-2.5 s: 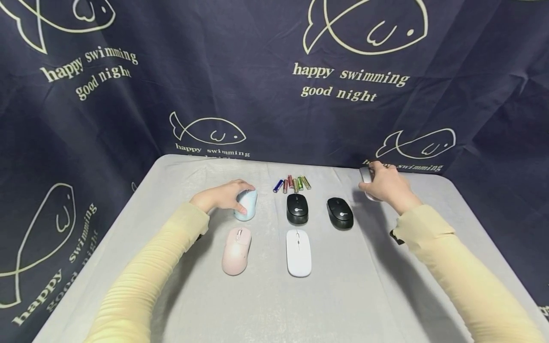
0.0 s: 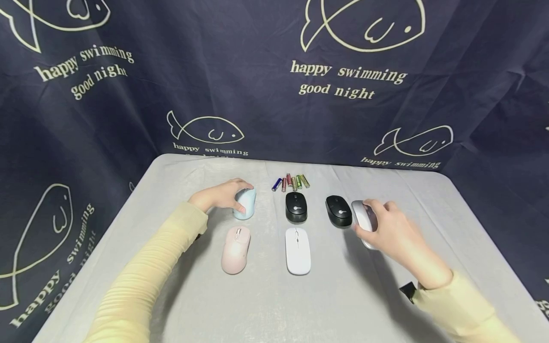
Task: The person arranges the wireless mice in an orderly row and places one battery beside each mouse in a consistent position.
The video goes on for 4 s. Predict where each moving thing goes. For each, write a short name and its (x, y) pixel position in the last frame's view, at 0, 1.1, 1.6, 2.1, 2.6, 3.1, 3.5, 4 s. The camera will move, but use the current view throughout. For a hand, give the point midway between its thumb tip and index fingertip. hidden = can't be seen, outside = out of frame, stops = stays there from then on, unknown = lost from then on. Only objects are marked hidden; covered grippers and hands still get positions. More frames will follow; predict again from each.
silver wireless mouse: (364, 221) (348, 241) (346, 247) stops
right hand: (366, 214) (349, 234) (348, 241) (345, 242) stops

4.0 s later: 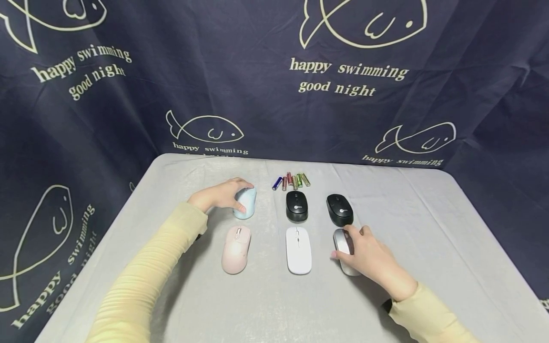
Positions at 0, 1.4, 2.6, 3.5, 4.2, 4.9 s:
silver wireless mouse: (344, 251) (345, 262) stops
right hand: (344, 241) (324, 197) (292, 183) (279, 176) (279, 181) (279, 184)

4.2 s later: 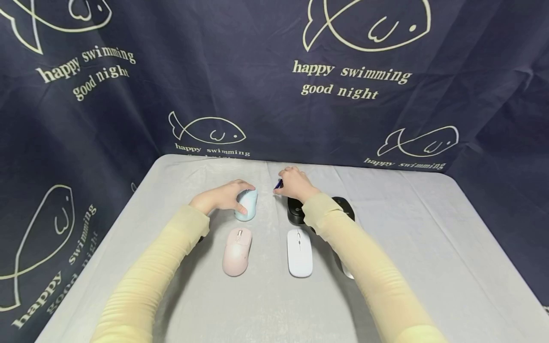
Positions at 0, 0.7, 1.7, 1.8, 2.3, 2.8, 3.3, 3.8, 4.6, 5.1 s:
blue battery: (279, 185) (278, 185) (278, 183) (278, 182) (275, 181) (271, 187) (270, 194) (269, 201) stops
right hand: (281, 183) (281, 186) (281, 183) (281, 183) (277, 183) (274, 188) (272, 196) (271, 204) stops

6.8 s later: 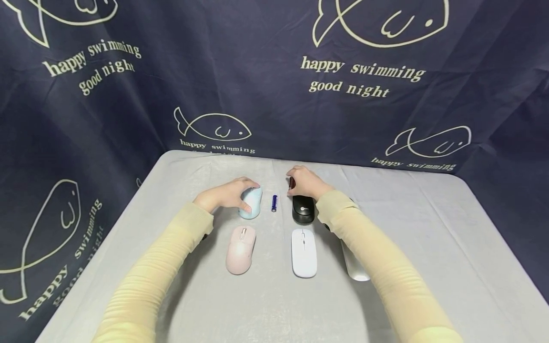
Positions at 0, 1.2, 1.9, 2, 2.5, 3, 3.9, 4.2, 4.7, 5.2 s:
red battery: (291, 183) (292, 183) (295, 179) (296, 179) (301, 176) (305, 175) (312, 183) (316, 188) (319, 196) (322, 201)
right hand: (293, 184) (294, 187) (297, 181) (298, 181) (302, 179) (307, 178) (314, 187) (318, 190) (322, 199) (324, 203)

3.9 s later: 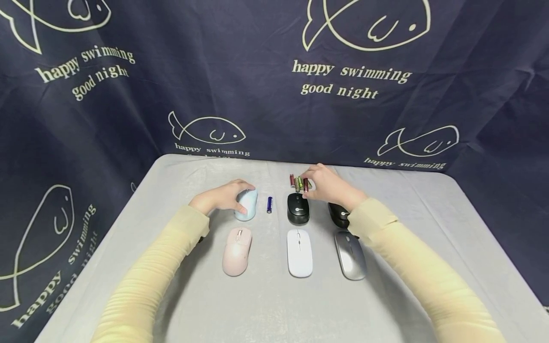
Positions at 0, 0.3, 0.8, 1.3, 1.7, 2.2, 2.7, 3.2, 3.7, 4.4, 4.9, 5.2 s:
red battery: (305, 184) (309, 189) (313, 196) (315, 201) (315, 206) stops
right hand: (308, 187) (311, 191) (315, 199) (317, 203) (318, 208) (318, 210) (318, 210) (318, 211) (318, 210) (318, 207) (317, 196) (318, 189)

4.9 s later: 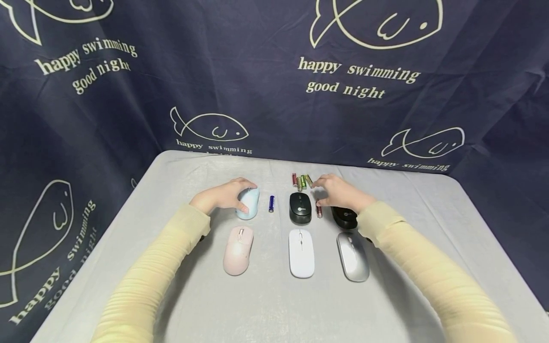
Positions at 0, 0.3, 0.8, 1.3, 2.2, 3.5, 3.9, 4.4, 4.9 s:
green battery: (310, 181) (310, 181) (310, 181) (310, 181) (309, 181) (312, 180) (314, 178) (320, 175) (325, 176)
right hand: (321, 196) (321, 189) (319, 182) (316, 181) (313, 182) (316, 183) (319, 185) (323, 179) (328, 180)

